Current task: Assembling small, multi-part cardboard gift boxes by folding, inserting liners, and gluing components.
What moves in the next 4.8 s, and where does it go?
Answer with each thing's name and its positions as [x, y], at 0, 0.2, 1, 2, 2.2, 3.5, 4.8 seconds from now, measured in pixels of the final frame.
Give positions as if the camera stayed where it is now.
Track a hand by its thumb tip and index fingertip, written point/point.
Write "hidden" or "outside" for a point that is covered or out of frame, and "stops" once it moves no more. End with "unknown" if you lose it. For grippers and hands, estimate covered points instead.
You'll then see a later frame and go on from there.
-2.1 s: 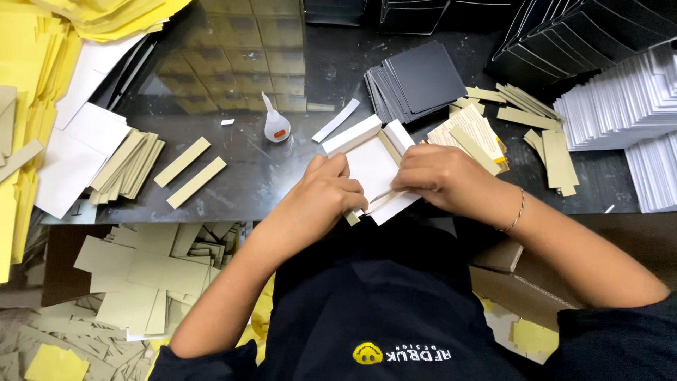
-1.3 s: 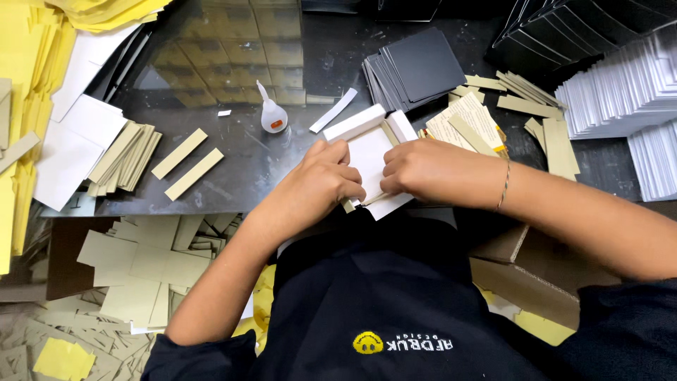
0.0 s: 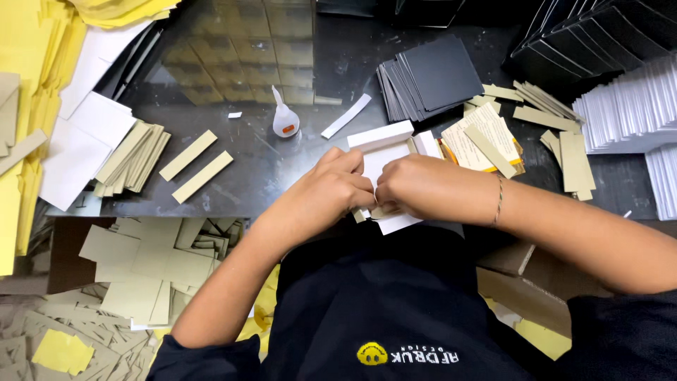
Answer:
beige cardboard liner strip: [385, 213] hidden hidden hidden hidden hidden [397, 202]
right hand: [392, 201]/[393, 207] [392, 207]/[395, 212] [395, 208]/[397, 214] [391, 222]/[385, 213] [389, 222]/[385, 214] [393, 208]/[394, 203] [423, 190]/[422, 192]

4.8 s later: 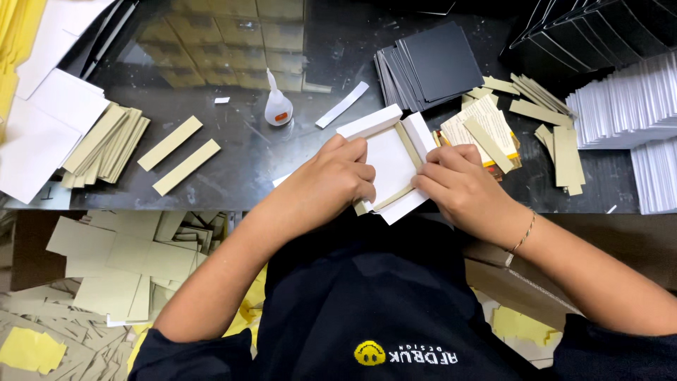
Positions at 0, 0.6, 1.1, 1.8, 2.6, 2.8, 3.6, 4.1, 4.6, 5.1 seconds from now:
white folded cardboard box tray: [387, 163] [388, 163] [391, 164] [392, 161] [395, 161] [407, 172] [393, 166] [385, 175] stops
beige cardboard liner strip: [394, 197] [393, 201] [387, 206] [389, 205] [391, 203] [415, 198] [374, 134] [363, 148] [358, 147] [356, 148]
left hand: [368, 192]/[355, 208] [371, 187]/[357, 207] [373, 190]/[360, 208] [375, 190]/[365, 208] [351, 181]/[391, 173] [397, 202]/[448, 143] [346, 172]/[357, 176] [346, 172]/[347, 186] [350, 170]/[349, 181] [353, 171]/[348, 185]
right hand: [421, 185]/[419, 186] [416, 187]/[418, 191] [408, 203]/[395, 202] [397, 204]/[388, 202] [407, 212]/[395, 188] [426, 198]/[419, 174] [389, 126]/[391, 132] [376, 143]/[381, 147] [372, 148]/[378, 146] [368, 151]/[375, 153]

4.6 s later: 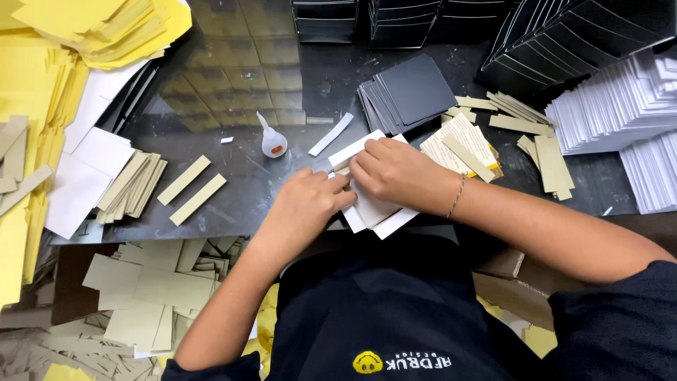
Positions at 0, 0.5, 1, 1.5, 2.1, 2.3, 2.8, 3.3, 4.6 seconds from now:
beige cardboard liner strip: [348, 169] [347, 170] [348, 167] [354, 163] [352, 164] [351, 163] hidden hidden [365, 156]
beige cardboard liner strip: [469, 158] [469, 158] [469, 158] [469, 158] [469, 158] [469, 158] [469, 158] [469, 158] [461, 146]
right hand: [361, 169]/[366, 167] [358, 172]/[364, 173] [363, 160]/[367, 163] [362, 161]/[360, 151] [366, 155]/[369, 160] [365, 158]/[369, 163] [354, 165]/[358, 170] [350, 175]/[356, 180] [473, 157]/[478, 150]

